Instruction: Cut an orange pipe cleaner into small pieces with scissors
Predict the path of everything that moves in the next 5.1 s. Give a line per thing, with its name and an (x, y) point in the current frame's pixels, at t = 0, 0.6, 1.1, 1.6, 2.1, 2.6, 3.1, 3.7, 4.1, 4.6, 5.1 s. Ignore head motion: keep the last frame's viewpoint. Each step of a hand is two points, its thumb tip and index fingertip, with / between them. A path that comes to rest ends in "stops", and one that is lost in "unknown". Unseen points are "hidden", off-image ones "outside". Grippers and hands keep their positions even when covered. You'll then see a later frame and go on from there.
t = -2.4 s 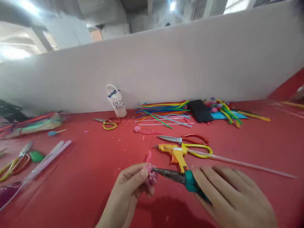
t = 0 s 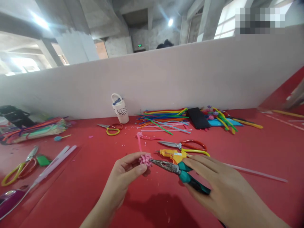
pink pipe cleaner flower: (145, 160) (147, 169) (147, 170) (146, 168) (147, 170) (147, 171) (146, 170) stops
teal-handled needle-nose pliers: (181, 171) (181, 180) (180, 181) stops
left hand: (149, 164)/(149, 156) (147, 171)/(149, 163) (149, 173)/(150, 164) (147, 171)/(149, 164) (148, 172)/(150, 164) (149, 172)/(151, 164) (146, 171)/(149, 165) (147, 171)/(149, 165) (147, 171)/(149, 166) (146, 171)/(149, 166) (148, 172)/(150, 166)
right hand: (192, 174)/(180, 163) (192, 185)/(182, 171) (190, 185)/(181, 174) (188, 183)/(181, 172) (188, 184)/(181, 175) stops

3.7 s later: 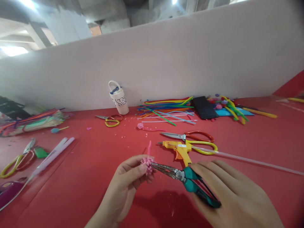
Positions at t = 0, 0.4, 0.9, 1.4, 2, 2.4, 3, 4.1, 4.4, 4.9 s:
right hand: (196, 181)/(191, 168) (195, 181)/(189, 168) (196, 181)/(189, 168) (195, 181)/(188, 169) (204, 180)/(191, 166) (197, 177)/(192, 163) (194, 180)/(189, 169) (193, 180)/(187, 168) (194, 180)/(185, 170) (190, 185)/(181, 173)

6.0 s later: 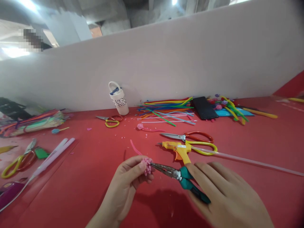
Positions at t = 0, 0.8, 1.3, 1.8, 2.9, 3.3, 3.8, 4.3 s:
teal-handled needle-nose pliers: (182, 176) (184, 177) (184, 177) (184, 177) (184, 176) (189, 170) (184, 176) (184, 175)
left hand: (147, 162)/(150, 161) (147, 162)/(150, 162) (147, 162)/(150, 161) (147, 163)/(150, 162) (148, 163)/(151, 164) (144, 161)/(146, 155) (146, 162)/(145, 155) (149, 165)/(147, 153)
right hand: (191, 180)/(186, 168) (191, 179)/(188, 169) (192, 180)/(188, 169) (191, 180)/(188, 169) (199, 180)/(188, 168) (197, 176)/(192, 162) (192, 179)/(187, 168) (190, 179)/(188, 169)

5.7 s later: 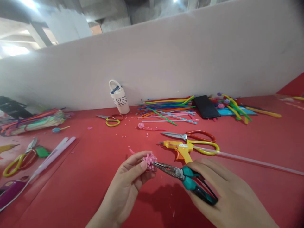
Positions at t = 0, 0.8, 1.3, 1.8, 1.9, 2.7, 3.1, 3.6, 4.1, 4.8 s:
left hand: (148, 160)/(149, 153) (146, 158)/(147, 153) (145, 158)/(147, 153) (147, 158)/(147, 152) (147, 158)/(147, 153) (148, 161)/(150, 158) (147, 160)/(146, 154) (148, 162)/(145, 155) (146, 160)/(149, 164) (149, 164)/(151, 155)
right hand: (193, 179)/(187, 168) (193, 178)/(188, 166) (194, 177)/(189, 167) (196, 178)/(189, 167) (197, 178)/(188, 168) (205, 180)/(191, 165) (199, 176)/(193, 161) (197, 180)/(191, 168) (194, 178)/(189, 167) (196, 179)/(189, 167)

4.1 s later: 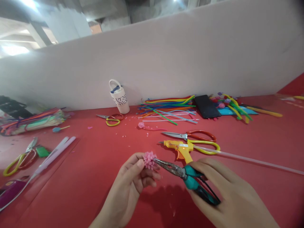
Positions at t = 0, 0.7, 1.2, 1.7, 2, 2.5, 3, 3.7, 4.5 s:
teal-handled needle-nose pliers: (187, 174) (188, 173) (187, 176) (187, 181) (186, 175) stops
left hand: (147, 160)/(149, 163) (149, 164)/(151, 155) (151, 166)/(151, 155) (151, 166)/(153, 157) (150, 163)/(152, 156) stops
right hand: (195, 178)/(189, 167) (196, 178)/(190, 167) (197, 181)/(189, 169) (195, 191)/(185, 182) (192, 181)/(187, 168) (195, 180)/(188, 169) (195, 179)/(189, 169) (196, 179)/(190, 168) (197, 180)/(190, 169)

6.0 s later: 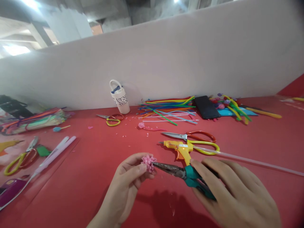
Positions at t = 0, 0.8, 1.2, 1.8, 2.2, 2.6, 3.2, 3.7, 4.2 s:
left hand: (148, 164)/(151, 157) (145, 163)/(148, 156) (147, 163)/(151, 158) (148, 163)/(152, 158) (148, 161)/(152, 156) (149, 161)/(153, 156) (149, 159)/(151, 155) (145, 155)/(148, 154) (149, 164)/(146, 151)
right hand: (196, 176)/(193, 163) (194, 178)/(189, 166) (193, 179)/(189, 167) (195, 178)/(189, 167) (194, 181)/(190, 167) (198, 184)/(190, 171) (201, 180)/(192, 165) (195, 176)/(190, 161) (192, 180)/(189, 164)

